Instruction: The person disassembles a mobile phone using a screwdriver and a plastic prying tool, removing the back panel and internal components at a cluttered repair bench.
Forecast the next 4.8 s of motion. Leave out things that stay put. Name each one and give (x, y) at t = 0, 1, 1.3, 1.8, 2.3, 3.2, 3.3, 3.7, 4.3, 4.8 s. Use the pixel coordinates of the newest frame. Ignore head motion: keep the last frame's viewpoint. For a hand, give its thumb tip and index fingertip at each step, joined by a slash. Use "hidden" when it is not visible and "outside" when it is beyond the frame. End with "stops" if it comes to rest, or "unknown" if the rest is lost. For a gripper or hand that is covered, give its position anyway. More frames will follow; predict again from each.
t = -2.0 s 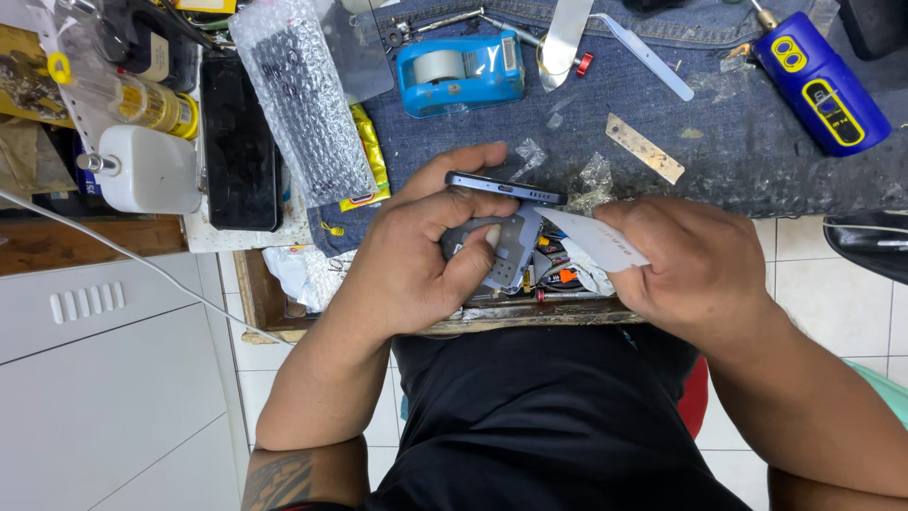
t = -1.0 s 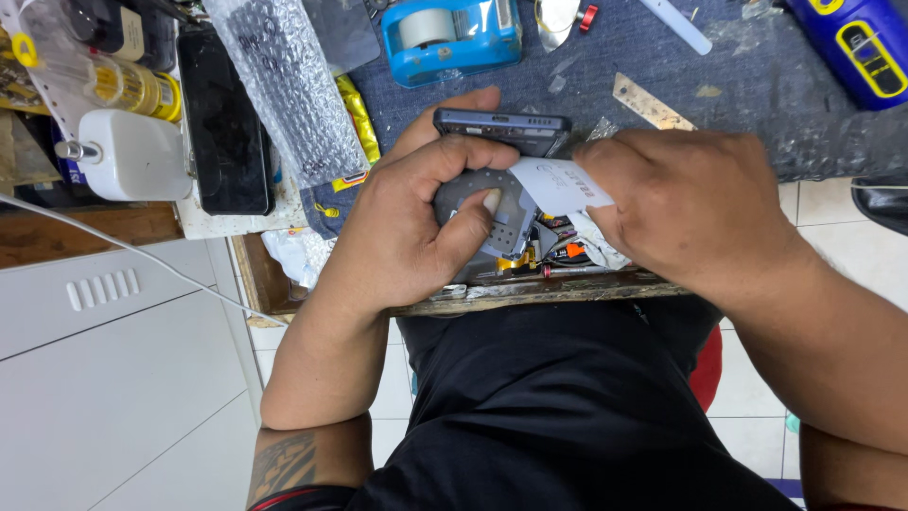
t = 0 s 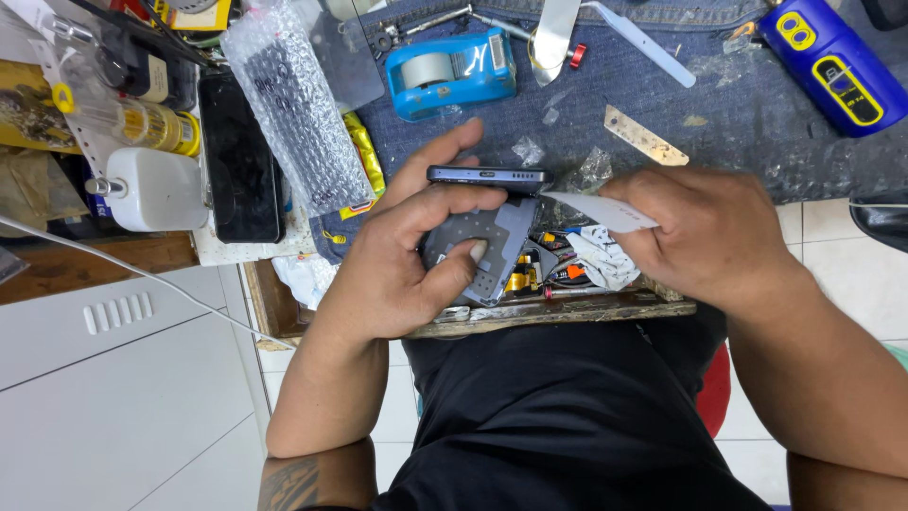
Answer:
dark blue-gray smartphone with peeled panel: (485, 187) (483, 187) (517, 174) (468, 170) (419, 187) (427, 173) (431, 175) (445, 173) (440, 201) (680, 265)
white printed plastic card: (603, 212) (578, 218) (578, 232) (502, 189) (547, 171) (512, 187) (508, 186) (483, 197) (509, 189) (625, 252)
left hand: (466, 254)/(498, 200) (468, 246)/(486, 191) (484, 241)/(478, 183) (476, 230)/(399, 138) (457, 244)/(358, 148) (464, 250)/(364, 150) (461, 254)/(369, 151) (460, 262)/(371, 161) (463, 275)/(369, 179) (647, 367)/(643, 263)
right hand: (617, 214)/(613, 200) (604, 223)/(600, 202) (606, 250)/(603, 214) (528, 210)/(528, 191) (548, 195)/(560, 187) (517, 202)/(496, 183) (512, 200)/(494, 180) (501, 212)/(482, 187) (511, 204)/(501, 189) (457, 215)/(433, 181)

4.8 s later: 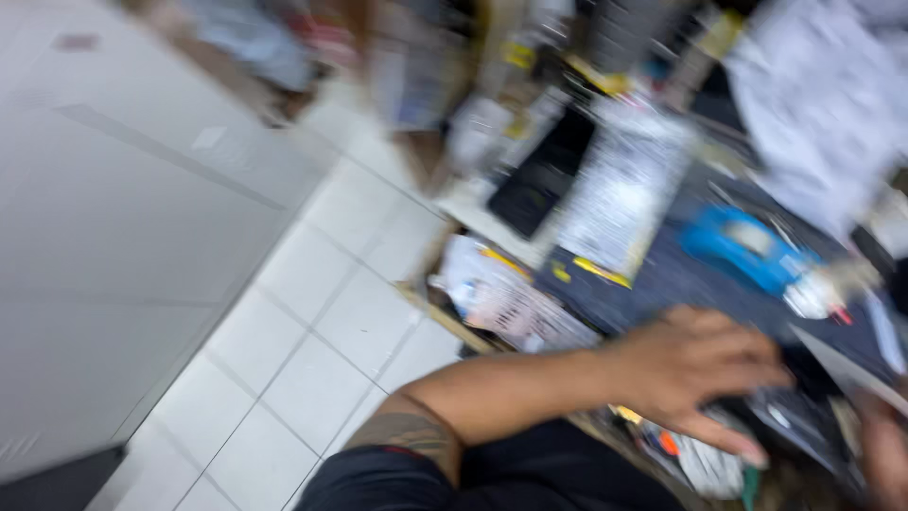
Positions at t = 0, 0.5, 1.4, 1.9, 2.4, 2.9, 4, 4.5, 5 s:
dark blue-gray smartphone with peeled panel: (802, 390) (753, 371) (675, 339) (676, 334) (679, 326) (685, 323) (676, 311) hidden hidden
white printed plastic card: (851, 372) (852, 354) (852, 322) stops
left hand: (737, 447)/(772, 378) (695, 397)/(733, 384) (627, 344)/(650, 336) (624, 347)/(647, 335) (621, 346)/(643, 336) (625, 339)/(640, 329) (615, 334)/(637, 319) unknown
right hand: (679, 286)/(700, 260) (681, 222)/(706, 169) (683, 351)/(697, 324) (683, 341)/(696, 325) (685, 332)/(699, 324) (683, 328)/(694, 318) (697, 324)/(703, 305) unknown

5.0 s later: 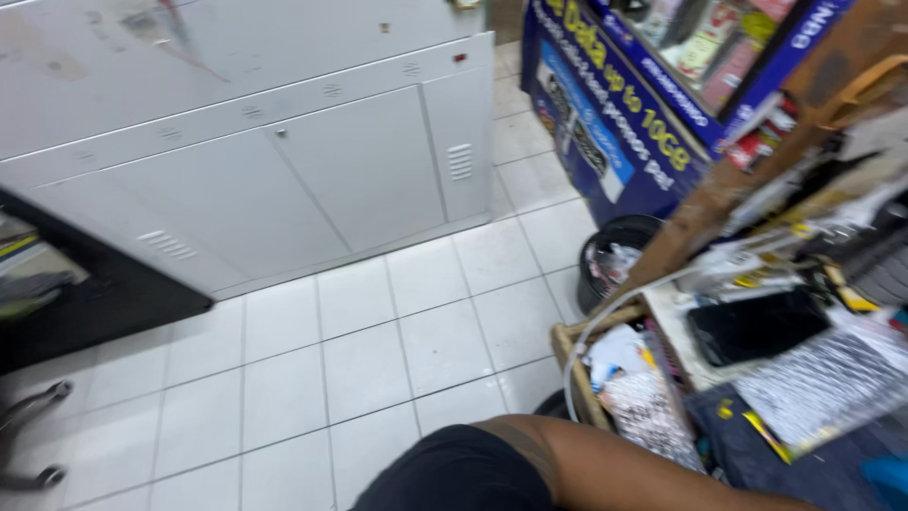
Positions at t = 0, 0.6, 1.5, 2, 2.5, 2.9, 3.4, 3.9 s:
left hand: (792, 486)/(814, 482) outside outside outside outside outside outside outside
right hand: (835, 381)/(862, 392) outside outside outside outside outside outside outside

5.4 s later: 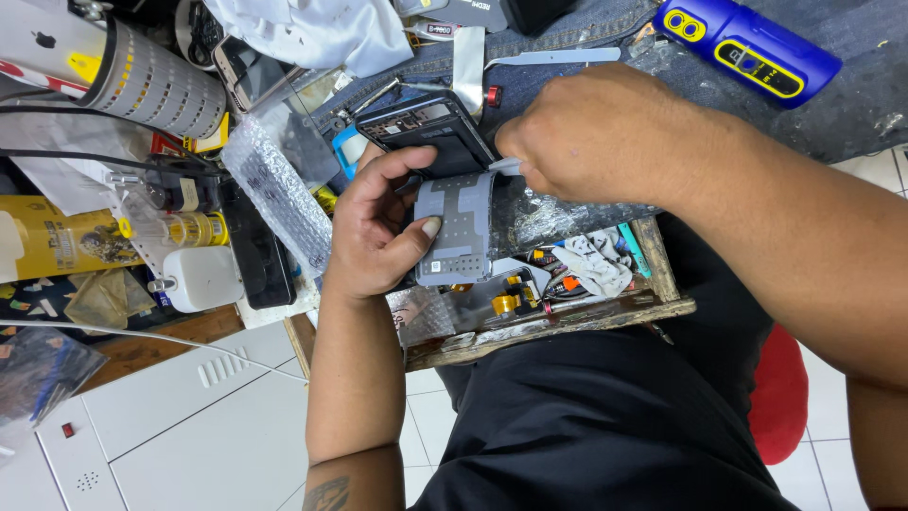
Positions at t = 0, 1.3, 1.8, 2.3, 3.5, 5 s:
dark blue-gray smartphone with peeled panel: (433, 142) (403, 174) (414, 182) (432, 134) (447, 141) (455, 133)
white printed plastic card: (509, 168) (568, 299) (563, 279) (478, 153) (487, 211) (495, 212)
left hand: (430, 227)/(428, 157) (471, 245)/(418, 190) (438, 255)/(433, 206) (409, 218)/(434, 188) (434, 218)/(438, 201) (439, 226)/(435, 210)
right hand: (531, 172)/(537, 159) (570, 291)/(550, 267) (530, 237)/(516, 220) (492, 152)/(479, 139) (510, 217)/(523, 212) (510, 219)/(525, 210)

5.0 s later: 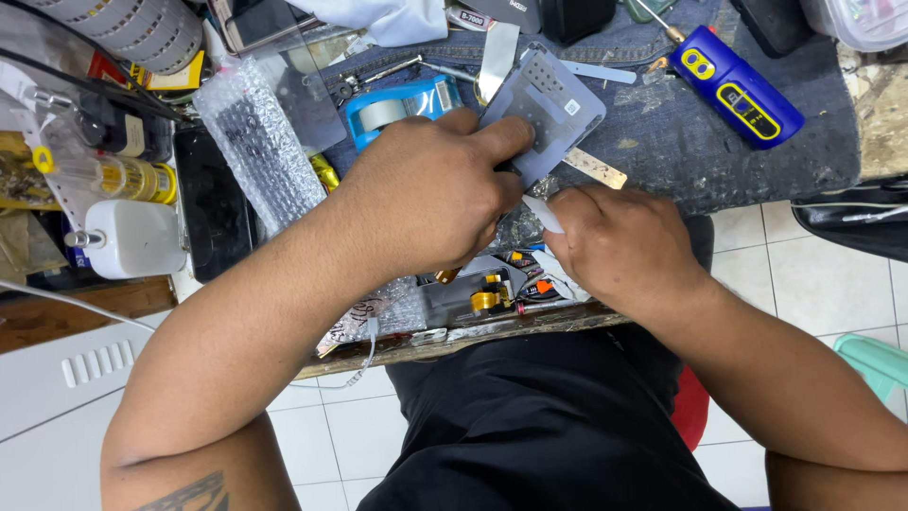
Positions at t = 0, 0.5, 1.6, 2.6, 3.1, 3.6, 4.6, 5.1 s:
dark blue-gray smartphone with peeled panel: (528, 125) (510, 149) (480, 166) (487, 152) (473, 167) (475, 222) (491, 200) (489, 197)
white printed plastic card: (543, 214) (549, 219) (534, 227) (528, 225) (539, 216) (595, 278) (591, 254) (582, 251)
left hand: (487, 218)/(485, 200) (477, 228)/(492, 210) (480, 237)/(510, 193) (484, 233)/(485, 215) (468, 243)/(481, 214) (483, 313)/(486, 282) (496, 242)/(503, 201) (496, 229)/(500, 201)
right hand: (547, 223)/(566, 218) (556, 227)/(565, 212) (563, 222)/(539, 181) (554, 214)/(547, 180) (567, 215)/(555, 184) (572, 252)/(566, 239) (573, 223)/(566, 210) (558, 190)/(555, 188)

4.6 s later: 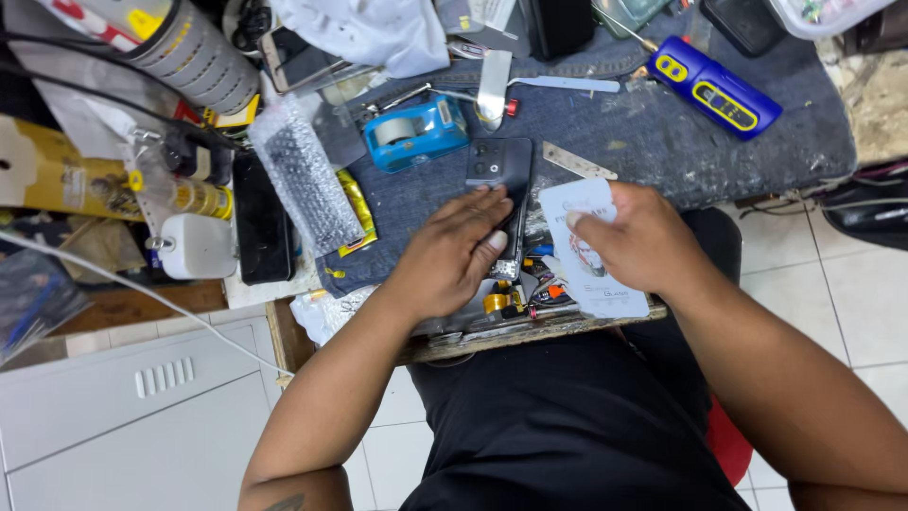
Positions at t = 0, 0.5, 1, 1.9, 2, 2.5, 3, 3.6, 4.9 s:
white printed plastic card: (593, 250) (583, 247) (567, 251) (576, 253) (576, 253) (577, 254) (569, 250) (574, 248) (582, 241)
left hand: (501, 241)/(506, 204) (499, 228)/(504, 204) (518, 246)/(513, 210) (509, 240)/(513, 214) (503, 233)/(509, 214) (495, 215)/(505, 203) (508, 234)/(516, 214) stops
right hand: (573, 222)/(568, 211) (557, 193)/(556, 192) (551, 194)/(552, 190) (547, 184)/(550, 188) (546, 186)/(548, 189) (546, 189)/(550, 189) (540, 178)/(542, 180) stops

